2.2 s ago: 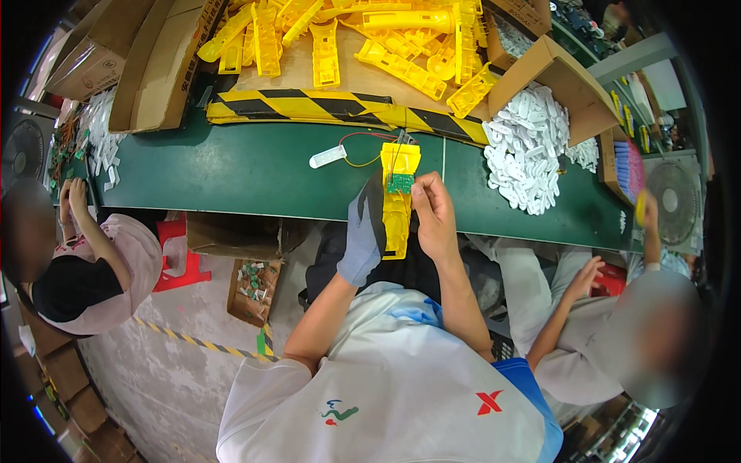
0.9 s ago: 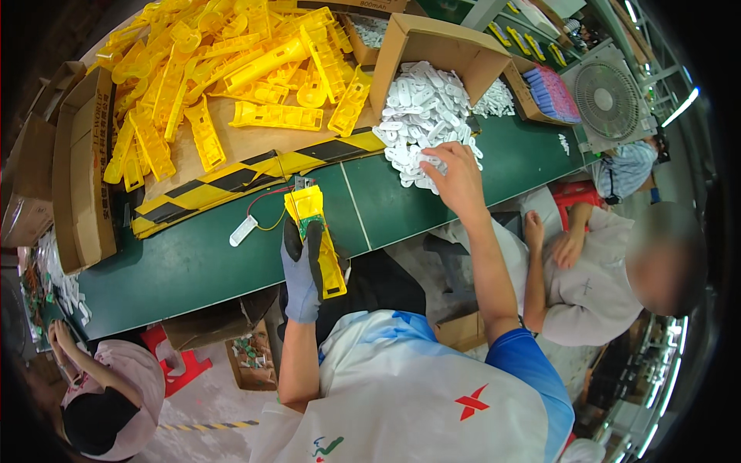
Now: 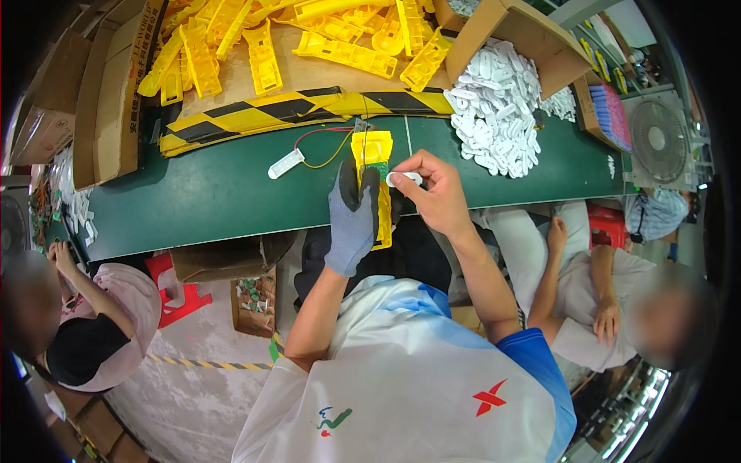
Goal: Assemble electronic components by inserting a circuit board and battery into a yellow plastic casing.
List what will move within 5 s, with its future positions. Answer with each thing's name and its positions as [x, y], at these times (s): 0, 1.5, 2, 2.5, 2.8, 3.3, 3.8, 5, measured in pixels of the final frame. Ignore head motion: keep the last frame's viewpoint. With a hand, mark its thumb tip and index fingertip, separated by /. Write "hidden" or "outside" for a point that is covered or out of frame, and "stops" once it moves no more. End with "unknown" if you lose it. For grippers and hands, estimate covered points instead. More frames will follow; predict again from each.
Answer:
yellow plastic casing: [375, 189] [380, 186] [376, 190] [379, 190] [412, 205] [543, 182] [568, 149] hidden
green circuit board with wires: [376, 172] [384, 175] [383, 177] [381, 178] [416, 189] [548, 170] [569, 148] hidden
white oval plastic piece: [405, 178] [395, 175] [391, 178] [393, 178] [472, 174] [556, 174] hidden hidden
green circuit board with wired battery: [362, 125] [362, 125] [362, 125] [362, 125] [362, 125] [369, 132] [377, 141] [382, 225]
left hand: [372, 173]/[368, 168] [380, 183]/[371, 153] [373, 189]/[372, 172] [377, 185]/[377, 171] [420, 215]/[406, 168] [392, 165]/[391, 110] [372, 157]/[374, 134] [274, 69]/[238, 76]
right hand: [395, 180]/[399, 175] [396, 196]/[390, 163] [395, 196]/[390, 168] [393, 199]/[394, 167] [407, 236]/[436, 173] [534, 193]/[553, 170] [567, 152]/[582, 149] [402, 221]/[401, 212]

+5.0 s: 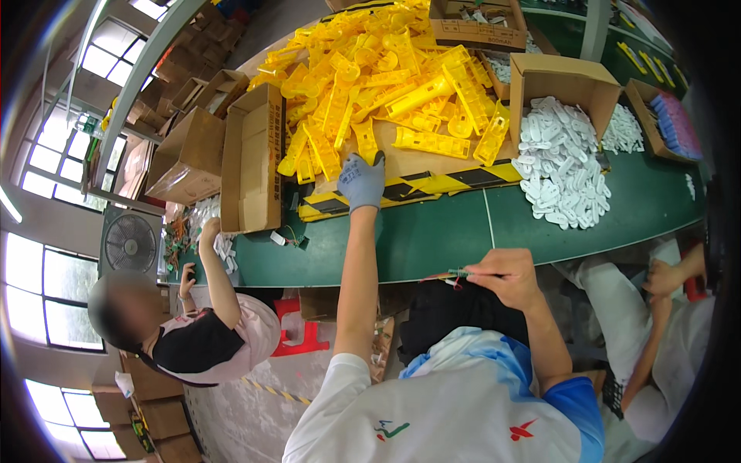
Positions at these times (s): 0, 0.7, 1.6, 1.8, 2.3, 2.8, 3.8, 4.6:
yellow plastic casing: [366, 141] [443, 242] [448, 252] [449, 254] [450, 257] [448, 256] [457, 254] [451, 252]
green circuit board with wired battery: [457, 274] [437, 262] [448, 238] [449, 239] [450, 242] [446, 242] [450, 238] [445, 241]
left hand: [382, 156]/[356, 161] [432, 259]/[435, 239] [435, 256]/[445, 242] [436, 257]/[445, 242] [438, 259]/[444, 240] [440, 247]/[442, 241] [448, 240]/[451, 240] [447, 243]/[441, 236]
right hand: [475, 272]/[473, 265] [448, 262]/[445, 257] [460, 239]/[458, 232] [461, 238]/[460, 233] [461, 243]/[459, 238] [455, 242]/[457, 236] [462, 241]/[465, 245] [469, 254]/[472, 255]

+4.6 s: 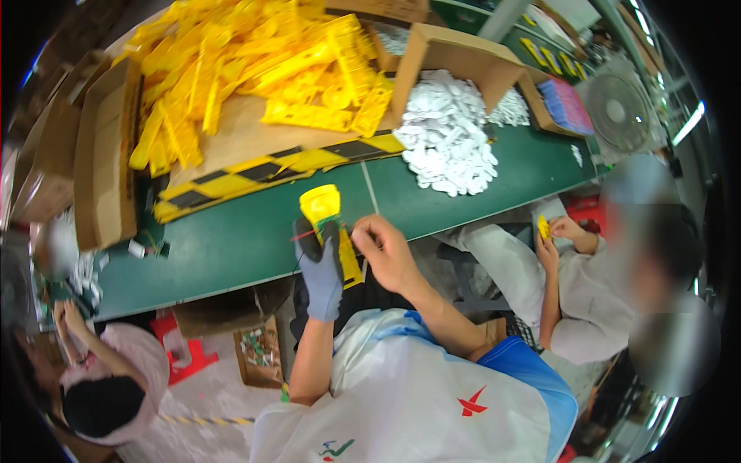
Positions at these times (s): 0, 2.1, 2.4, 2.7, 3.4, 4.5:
yellow plastic casing: [333, 235] [369, 207] [377, 204] [381, 203] [371, 210] [364, 215]
green circuit board with wired battery: [328, 225] [369, 195] [378, 193] [380, 192] [371, 199] [368, 207]
left hand: [329, 226]/[321, 219] [363, 201]/[360, 191] [367, 201]/[363, 187] [368, 199]/[364, 186] [366, 201]/[351, 179] [371, 216]/[368, 199]
right hand: [356, 235]/[359, 236] [380, 197]/[376, 179] [383, 199]/[381, 183] [386, 198]/[384, 184] [378, 213]/[372, 187] [379, 220]/[374, 197]

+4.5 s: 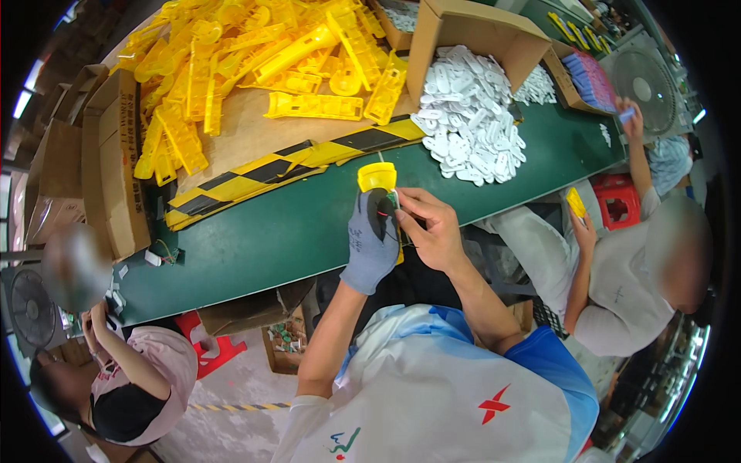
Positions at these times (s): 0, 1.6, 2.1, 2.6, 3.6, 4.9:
yellow plastic casing: [383, 211] [561, 164] stops
green circuit board with wired battery: [388, 201] [561, 152] stops
yellow plastic casing: [315, 106] [315, 106] [315, 106] [315, 109] [311, 103] [341, 189]
green circuit board with wired battery: [176, 256] [391, 243] [376, 228] [368, 227] [380, 216] [352, 176]
left hand: [391, 213]/[386, 195] [390, 238]/[396, 230] [367, 235]/[366, 223] [304, 115]/[291, 127] [335, 120]/[309, 99] [351, 205]/[343, 188]
right hand: [399, 217]/[393, 193] [427, 246]/[433, 237] [401, 232]/[394, 219] [401, 227]/[401, 216] [397, 219]/[394, 211] [359, 178]/[355, 171]

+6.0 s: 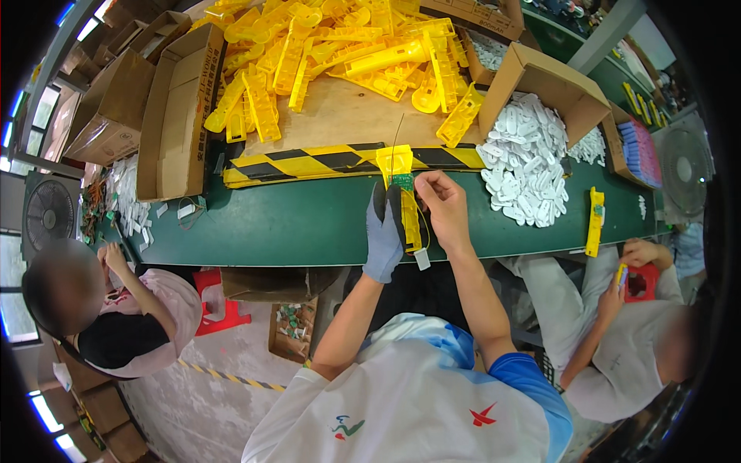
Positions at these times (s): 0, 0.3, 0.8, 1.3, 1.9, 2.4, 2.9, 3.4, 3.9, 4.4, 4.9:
yellow plastic casing: [402, 199] [398, 202] [397, 203] [404, 213] stops
green circuit board with wired battery: [402, 182] [396, 184] [395, 186] [402, 198] [412, 194] [414, 196] [412, 195] [404, 196] [408, 194] [412, 195] [411, 200]
white oval plastic piece: hidden hidden hidden hidden hidden [444, 212] [440, 208] [428, 188] [424, 192] [422, 196] [421, 199]
left hand: [394, 191]/[399, 187] [393, 193]/[398, 190] [396, 194]/[401, 193] [403, 198]/[407, 194] [398, 187]/[411, 190] [408, 194]/[407, 178] [411, 196]/[404, 176] [411, 203]/[391, 170] [411, 202]/[406, 177] [411, 205]/[408, 186] [408, 210]/[409, 192]
right hand: [415, 183]/[415, 184] [412, 189]/[414, 190] [414, 187]/[415, 192] [418, 203]/[421, 204] [518, 190]/[518, 182] [434, 200]/[435, 208] [428, 184]/[441, 208] [418, 188]/[430, 188] [422, 205]/[422, 183] [421, 209]/[420, 187] [421, 210]/[419, 188]

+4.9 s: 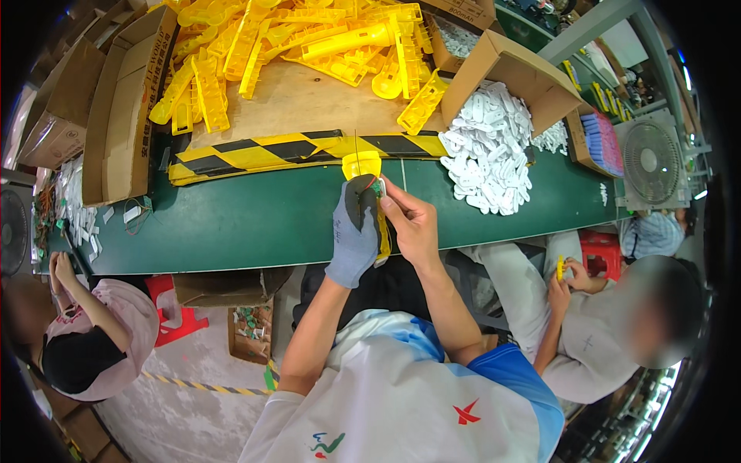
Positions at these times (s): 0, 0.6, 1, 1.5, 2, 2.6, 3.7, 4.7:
yellow plastic casing: [372, 205] [402, 202] [540, 210] [551, 185] [570, 200] stops
green circuit board with wired battery: [375, 189] [403, 211] [541, 201] [551, 182] [574, 187] stops
green circuit board with wired battery: [144, 206] [144, 206] [144, 206] [175, 226] [387, 231] [359, 204] [361, 168] [378, 195]
left hand: [369, 200]/[369, 180] [413, 222]/[394, 183] [233, 226]/[213, 200] [194, 219]/[172, 198] [366, 214]/[362, 217] [337, 198]/[336, 193] [345, 169]/[338, 167] [369, 219]/[378, 190]
right hand: [384, 199]/[380, 177] [411, 236]/[424, 187] [527, 219]/[538, 201] [546, 189]/[566, 185] [385, 248]/[385, 211] [368, 267]/[369, 250] [350, 248]/[358, 237] [380, 246]/[391, 203]

